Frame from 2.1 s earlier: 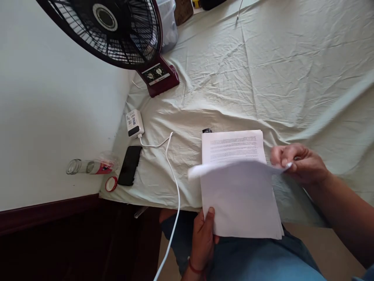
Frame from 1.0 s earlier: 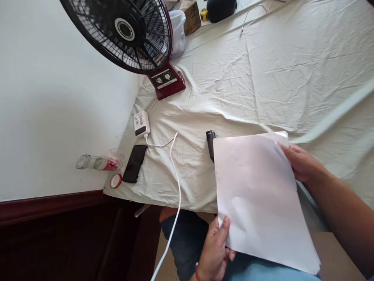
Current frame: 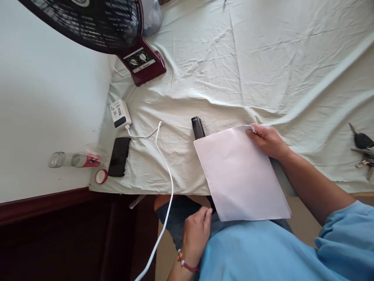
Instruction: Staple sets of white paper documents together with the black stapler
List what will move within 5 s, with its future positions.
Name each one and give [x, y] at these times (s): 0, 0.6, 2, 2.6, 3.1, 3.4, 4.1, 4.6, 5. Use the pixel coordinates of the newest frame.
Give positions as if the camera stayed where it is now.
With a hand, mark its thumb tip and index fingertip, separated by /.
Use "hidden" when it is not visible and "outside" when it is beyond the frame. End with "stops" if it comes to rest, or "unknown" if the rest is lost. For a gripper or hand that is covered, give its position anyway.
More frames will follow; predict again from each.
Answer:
left hand: [213, 209]/[213, 222] [204, 148]/[200, 150] [200, 151]/[205, 156] [200, 150]/[202, 159] [201, 147]/[200, 152] [202, 148]/[202, 155] [203, 152]/[203, 159] [203, 149]/[203, 154] [199, 153]/[201, 138]
right hand: [245, 132]/[255, 138] [243, 132]/[252, 140] [245, 132]/[244, 114] [244, 131]/[242, 122] unknown

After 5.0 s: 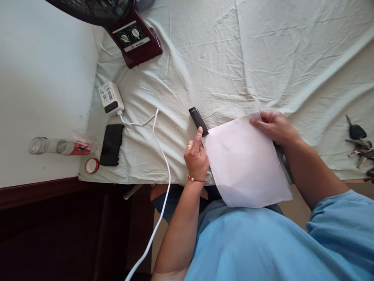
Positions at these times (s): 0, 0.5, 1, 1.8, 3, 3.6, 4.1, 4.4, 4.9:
stack of white paper documents: [245, 162] [246, 164] [237, 153] [225, 137] [229, 132] [231, 132] [229, 131] [229, 131] [229, 137]
black stapler: [198, 122] [198, 123] [194, 114] hidden hidden hidden hidden hidden hidden
left hand: [198, 143]/[200, 127] [201, 141]/[188, 131] unknown
right hand: [245, 122]/[248, 125] [249, 123]/[249, 126] [255, 112]/[255, 115] [248, 119]/[247, 118] [250, 113]/[250, 113] [254, 110]/[258, 116] [253, 111]/[255, 116] [252, 112]/[253, 118] [251, 111]/[258, 118]

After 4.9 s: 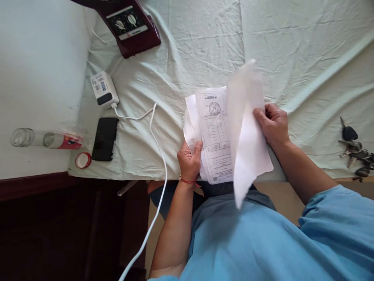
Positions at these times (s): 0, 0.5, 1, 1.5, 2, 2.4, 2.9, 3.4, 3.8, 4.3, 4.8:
stack of white paper documents: [228, 133] [229, 131] [226, 131] [223, 127] [224, 128] [224, 127] [224, 123] [227, 123] [224, 115] [228, 126] [223, 124]
left hand: [201, 139]/[198, 136] [201, 139]/[199, 135] [204, 140]/[202, 136] [201, 139]/[201, 135] [203, 140]/[197, 138] [203, 140]/[200, 135] [206, 139]/[200, 131] [197, 140]/[198, 133] [194, 142]/[200, 132] [203, 141]/[201, 135] [201, 141]/[199, 134]
right hand: [252, 107]/[259, 114] [250, 109]/[261, 119] [251, 106]/[257, 112] [250, 106]/[258, 113] [249, 106]/[256, 112] [248, 104]/[257, 110] [249, 107]/[260, 110] [251, 109]/[262, 110] [255, 113]/[261, 107] [248, 108]/[258, 112] [251, 110]/[254, 102]

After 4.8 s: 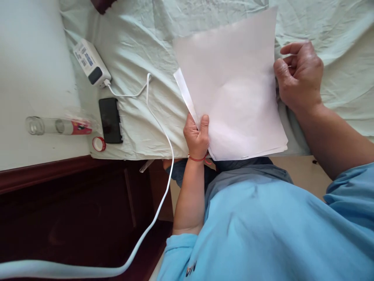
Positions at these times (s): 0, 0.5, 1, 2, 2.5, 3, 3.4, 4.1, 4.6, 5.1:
stack of white paper documents: [234, 94] [235, 99] [229, 90] [227, 110] [245, 128] [252, 141] [255, 146] stops
left hand: [208, 116]/[205, 109] [205, 115]/[204, 108] [206, 115]/[204, 103] [207, 133]/[211, 127] unknown
right hand: [271, 70]/[277, 56] [271, 66]/[275, 60] [281, 60]/[283, 52] [267, 74]/[270, 71] [277, 66]/[265, 85] [311, 38]/[271, 62] [310, 38]/[274, 60] [261, 86]/[264, 61] [263, 80]/[291, 88] [267, 90]/[285, 94]

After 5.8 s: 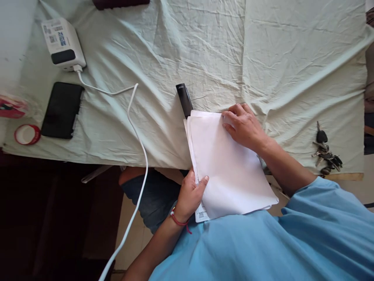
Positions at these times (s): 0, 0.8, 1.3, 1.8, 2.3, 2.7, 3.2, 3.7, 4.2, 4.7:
left hand: [210, 174]/[208, 167] [210, 173]/[209, 164] [208, 169]/[206, 164] [203, 167]/[200, 179] [202, 167]/[200, 179] [203, 166]/[202, 176] [203, 166]/[203, 175] [203, 167]/[201, 177] [203, 167]/[203, 174] [203, 167]/[204, 174]
right hand: [226, 123]/[218, 118] [210, 120]/[207, 116] [216, 114]/[218, 118] [217, 118]/[219, 123] [213, 114]/[213, 118] [212, 116]/[212, 120] [211, 117]/[208, 117] [212, 117]/[211, 120] [210, 120]/[209, 121] [213, 119]/[212, 123]

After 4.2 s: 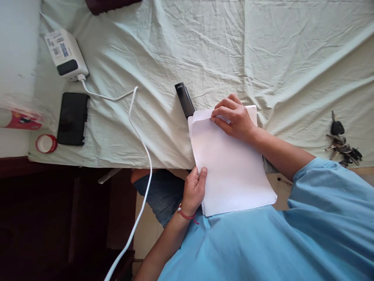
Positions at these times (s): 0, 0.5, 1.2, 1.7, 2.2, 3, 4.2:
left hand: [206, 166]/[208, 173] [206, 167]/[209, 173] [207, 166]/[208, 174] [207, 166]/[206, 177] [207, 166]/[205, 178] [207, 167]/[208, 174] [205, 168]/[211, 165]
right hand: [211, 118]/[211, 119] [215, 118]/[215, 121] [216, 111]/[217, 116] [214, 109]/[215, 115] [213, 110]/[207, 109] [214, 111]/[212, 117] [205, 114]/[202, 119]

